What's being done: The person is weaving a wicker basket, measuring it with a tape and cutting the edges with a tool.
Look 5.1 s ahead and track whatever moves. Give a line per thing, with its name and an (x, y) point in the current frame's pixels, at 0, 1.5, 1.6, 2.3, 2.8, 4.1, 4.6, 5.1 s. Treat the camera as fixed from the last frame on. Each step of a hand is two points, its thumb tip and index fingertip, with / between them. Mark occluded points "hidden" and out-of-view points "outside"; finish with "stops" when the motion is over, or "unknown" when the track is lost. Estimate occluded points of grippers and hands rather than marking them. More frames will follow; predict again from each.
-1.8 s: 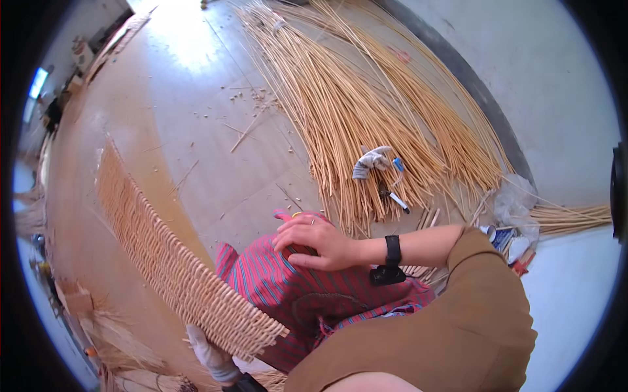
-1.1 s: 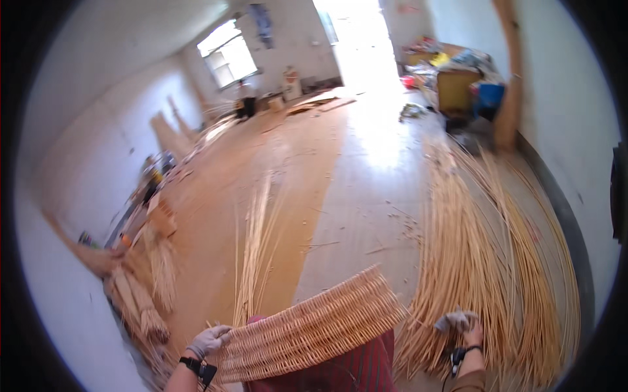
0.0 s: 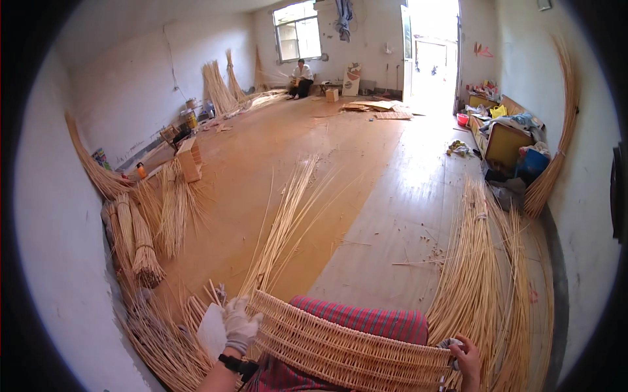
woven wicker panel: (348, 353) (332, 346) (332, 346) (323, 340) (349, 349) (342, 355) (311, 352) (316, 342)
blue and white tape measure: (453, 344) (303, 355) (303, 355) (303, 355) (303, 355) (303, 355) (303, 355) (297, 370)
left hand: (265, 318)/(250, 301) (290, 358)/(271, 340) (290, 358)/(271, 340) (260, 334)/(257, 323) (240, 322)/(231, 310) (394, 355)/(413, 338) (214, 323)/(207, 316) (265, 337)/(267, 335)
right hand: (456, 344)/(459, 338) (282, 339)/(278, 321) (282, 338)/(278, 320) (373, 336)/(372, 312) (427, 360)/(455, 350) (378, 370)/(404, 358) (410, 350)/(414, 341) (312, 379)/(297, 366)

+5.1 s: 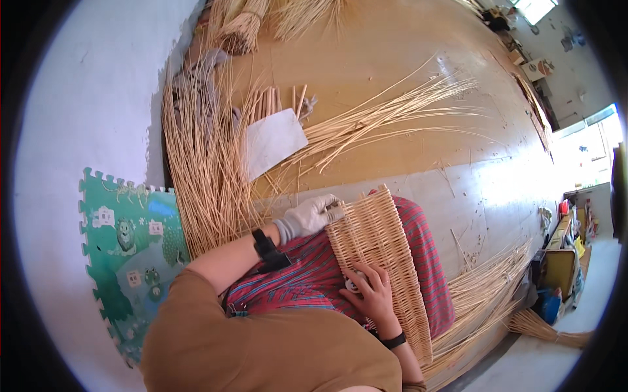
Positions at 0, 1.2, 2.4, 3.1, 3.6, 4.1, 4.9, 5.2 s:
woven wicker panel: (385, 265) (376, 254) (381, 267) (404, 325) (392, 315) (390, 314) (401, 299) (394, 260)
blue and white tape measure: (353, 285) (354, 277) (383, 317) outside (347, 389) (343, 382) (374, 380) (400, 365)
left hand: (342, 213)/(339, 206) (223, 209)/(226, 208) (374, 311)/(368, 311) (434, 343)/(446, 336) (428, 333)/(441, 332) (429, 331)/(441, 330) (449, 308)/(462, 302) (456, 256)/(466, 249)
right hand: (342, 291)/(347, 272) (348, 293)/(354, 272) (360, 314)/(393, 286) (365, 384)/(356, 381) (356, 374)/(349, 370) (353, 371)/(349, 367) (381, 368)/(376, 364) (409, 349)/(401, 345)

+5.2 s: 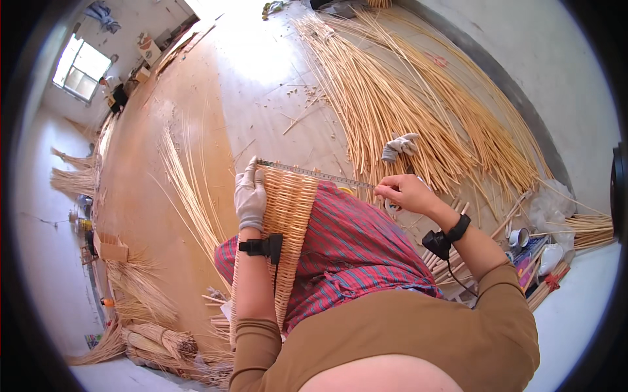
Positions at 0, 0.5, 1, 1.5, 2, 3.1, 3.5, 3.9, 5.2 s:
woven wicker panel: (278, 240) (280, 240) (280, 241) (276, 238) (270, 260) (268, 281) (279, 270) (272, 273) (275, 274)
blue and white tape measure: (394, 203) (393, 202) (393, 206) (391, 203) (402, 209) (355, 189) (315, 205) (259, 221) (189, 241)
left hand: (258, 172)/(252, 160) (259, 173)/(253, 160) (260, 174)/(252, 161) (261, 171)/(252, 159) (269, 181)/(257, 164) (237, 266)/(230, 259) (240, 307)/(235, 305) (233, 322)/(231, 311) (243, 321)/(242, 315)
right hand: (377, 189)/(378, 195) (376, 188)/(379, 194) (377, 191)/(380, 198) (376, 188)/(378, 194) (388, 195)/(390, 205) (342, 187)/(343, 192) (306, 209)/(309, 209) (257, 233)/(258, 227) (194, 254)/(193, 246)

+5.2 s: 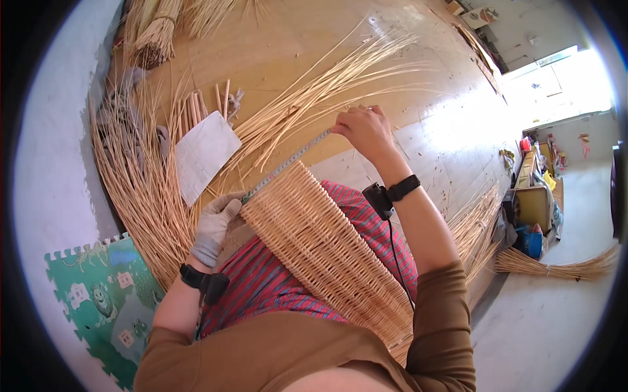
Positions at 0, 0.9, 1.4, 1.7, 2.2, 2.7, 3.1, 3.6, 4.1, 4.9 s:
woven wicker panel: (324, 257) (328, 256) (327, 255) (328, 253) (337, 259) stops
blue and white tape measure: (351, 125) (354, 131) (371, 204) (387, 282) (373, 282) (378, 281) (382, 280) (381, 279) stops
left hand: (237, 201)/(243, 194) (237, 201)/(243, 196) (227, 199)/(244, 193) (256, 205)/(258, 191) (284, 212)/(280, 194) (329, 216)/(310, 165) (327, 214)/(313, 169) (326, 215)/(314, 169) (325, 214)/(313, 169) (322, 212)/(308, 168)
right hand: (332, 129)/(343, 128) (335, 133)/(346, 132) (358, 201)/(357, 206) (375, 276)/(374, 279) (365, 275)/(368, 278) (371, 273)/(372, 277) stops

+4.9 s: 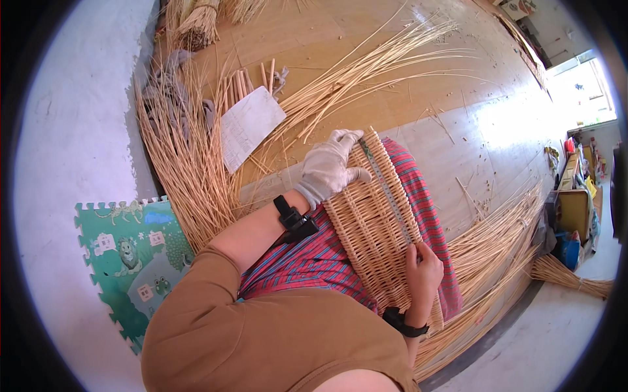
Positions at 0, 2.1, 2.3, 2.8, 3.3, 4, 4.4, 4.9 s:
woven wicker panel: (379, 227) (372, 223) (392, 218) (404, 228) (406, 220) (408, 230) (403, 227) (403, 225)
blue and white tape measure: (418, 255) (455, 313) (467, 312) (462, 324) (436, 321) (433, 311) (430, 306) (429, 303)
left hand: (369, 177)/(357, 133) (321, 125)/(310, 94) (353, 117)/(340, 90) (345, 112)/(346, 103) (289, 125)/(299, 122) (322, 137)/(324, 133) (319, 131)/(321, 131) (320, 130)/(321, 128)
right hand: (411, 246)/(415, 251) (457, 306)/(458, 304) (469, 303)/(470, 301) (459, 317)/(459, 320) (432, 311)/(434, 315) (430, 300)/(432, 304) (427, 294)/(429, 300) (426, 291)/(427, 298)

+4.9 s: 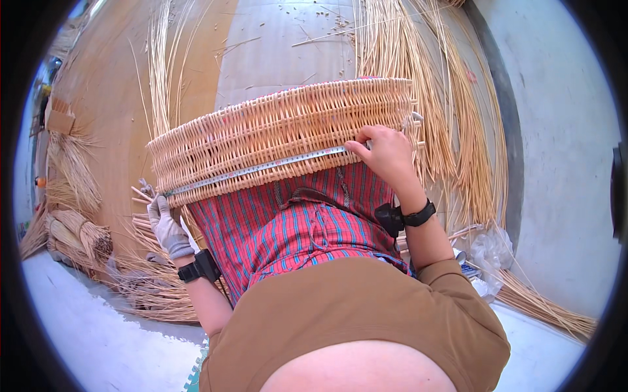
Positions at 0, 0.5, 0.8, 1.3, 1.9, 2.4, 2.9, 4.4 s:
blue and white tape measure: (369, 145) (367, 145) (368, 146) (366, 147) (316, 156) (313, 156) stops
right hand: (347, 145)/(363, 144) (347, 145)/(363, 144) (348, 146)/(363, 145) (345, 149)/(365, 145) (298, 161)/(319, 153) (297, 160)/(319, 152) stops

